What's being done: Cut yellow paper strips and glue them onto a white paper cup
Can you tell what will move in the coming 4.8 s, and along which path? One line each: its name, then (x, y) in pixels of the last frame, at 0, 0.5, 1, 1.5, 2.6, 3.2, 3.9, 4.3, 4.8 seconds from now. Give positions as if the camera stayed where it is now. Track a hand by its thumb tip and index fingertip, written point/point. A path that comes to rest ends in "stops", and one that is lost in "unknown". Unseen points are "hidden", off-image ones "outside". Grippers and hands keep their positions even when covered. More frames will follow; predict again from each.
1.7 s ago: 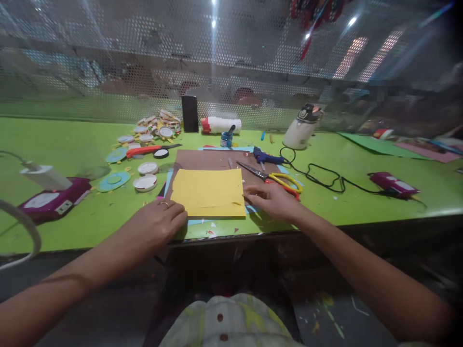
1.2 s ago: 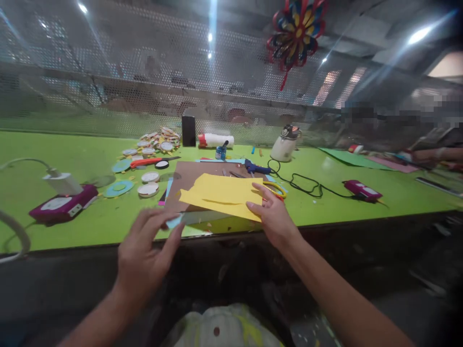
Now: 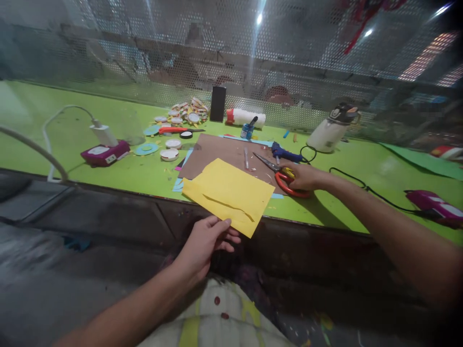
yellow paper sheet: (229, 195) (232, 194) (231, 194) (235, 199) (232, 203) stops
scissors with red and yellow handles: (279, 173) (332, 266) (285, 295) (274, 292) (272, 300) stops
left hand: (235, 220)/(232, 229) (241, 221)/(245, 223) (249, 224)/(248, 226) (251, 233)/(253, 231) (251, 245)/(255, 240) (252, 245)/(255, 244) stops
right hand: (290, 184)/(279, 168) (319, 277)/(315, 258) (277, 314)/(269, 281) (266, 310)/(253, 280) (266, 311)/(256, 289) (268, 315)/(256, 289) (263, 314)/(257, 295) stops

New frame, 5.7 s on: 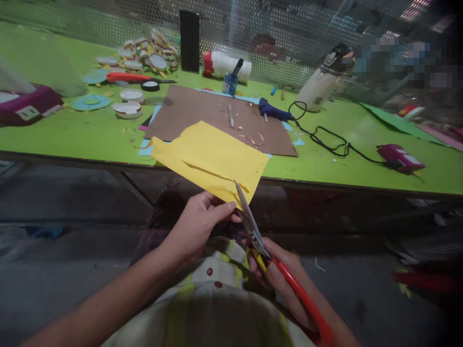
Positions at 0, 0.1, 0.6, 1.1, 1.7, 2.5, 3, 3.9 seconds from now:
right hand: (264, 263)/(244, 250) (264, 262)/(244, 249) (264, 260)/(245, 251) (263, 258)/(244, 248) (262, 258)/(243, 249) (263, 260)/(244, 250) (265, 257)/(244, 251) (264, 249)/(246, 245)

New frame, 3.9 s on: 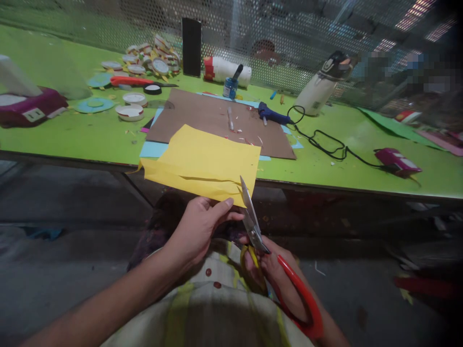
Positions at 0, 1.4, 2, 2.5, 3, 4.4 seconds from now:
yellow paper sheet: (206, 165) (216, 163) (226, 162) (224, 161) (215, 161) (212, 161)
scissors with red and yellow handles: (263, 248) (261, 250) (258, 249) (256, 247) (249, 244) (252, 241)
left hand: (239, 200)/(242, 198) (234, 199)/(243, 197) (232, 200)/(240, 196) (225, 193)/(229, 199) (224, 195)/(220, 201) (227, 191)/(226, 198)
right hand: (261, 250)/(244, 246) (263, 252)/(241, 246) (262, 252)/(240, 248) (259, 248)/(239, 246) (251, 247)/(231, 244) (252, 244)/(235, 238)

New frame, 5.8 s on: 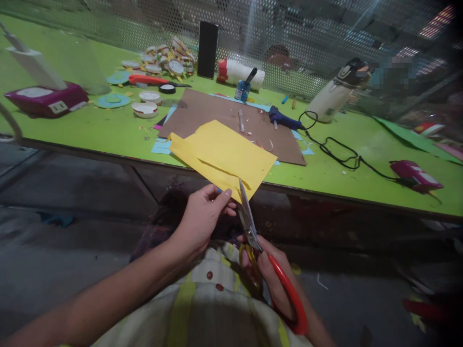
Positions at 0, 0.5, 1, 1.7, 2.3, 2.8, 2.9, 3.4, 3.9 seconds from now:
scissors with red and yellow handles: (257, 247) (257, 248) (256, 249) (257, 248) (255, 248) (252, 249) (251, 249) (249, 251) (247, 250)
left hand: (236, 191)/(233, 198) (236, 192)/(233, 199) (236, 193)/(233, 198) (235, 191)/(232, 196) (232, 192)/(229, 197) (228, 193)/(224, 198) (227, 193)/(223, 198) (223, 193)/(221, 197) (219, 196)/(218, 202)
right hand: (257, 249)/(240, 242) (258, 250)/(238, 243) (258, 252)/(240, 246) (259, 251)/(239, 244) (258, 250)/(238, 246) (254, 251)/(234, 246) (252, 251)/(233, 246) (249, 251)/(231, 249) (249, 253)/(231, 253)

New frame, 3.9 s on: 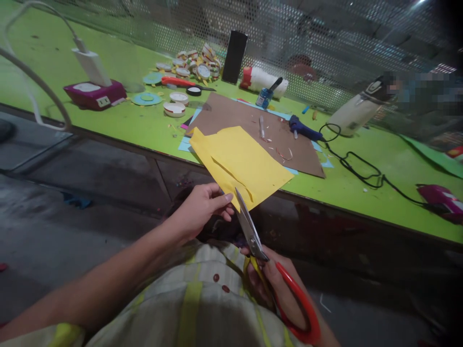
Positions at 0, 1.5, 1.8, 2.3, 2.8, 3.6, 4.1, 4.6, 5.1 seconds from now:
yellow paper sheet: (242, 166) (241, 168) (245, 169) (249, 175) (253, 178) (252, 175) (252, 174) (254, 175) (255, 177)
left hand: (239, 198)/(237, 204) (222, 176)/(217, 181) (223, 176)/(218, 181) (222, 179)/(219, 183) (229, 183)/(222, 188) (225, 183)/(224, 187) (228, 183)/(225, 187) stops
right hand: (264, 257)/(242, 255) (257, 258)/(238, 258) (255, 261)/(238, 259) (254, 265)/(238, 260) (255, 262)/(239, 260) (252, 262)/(240, 260) (251, 258)/(238, 256) stops

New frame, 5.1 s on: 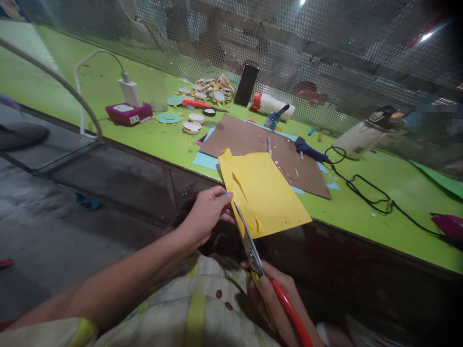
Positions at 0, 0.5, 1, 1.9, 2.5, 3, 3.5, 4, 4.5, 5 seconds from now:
yellow paper sheet: (263, 194) (261, 191) (263, 195) (266, 200) (268, 205) (269, 206) (270, 207) stops

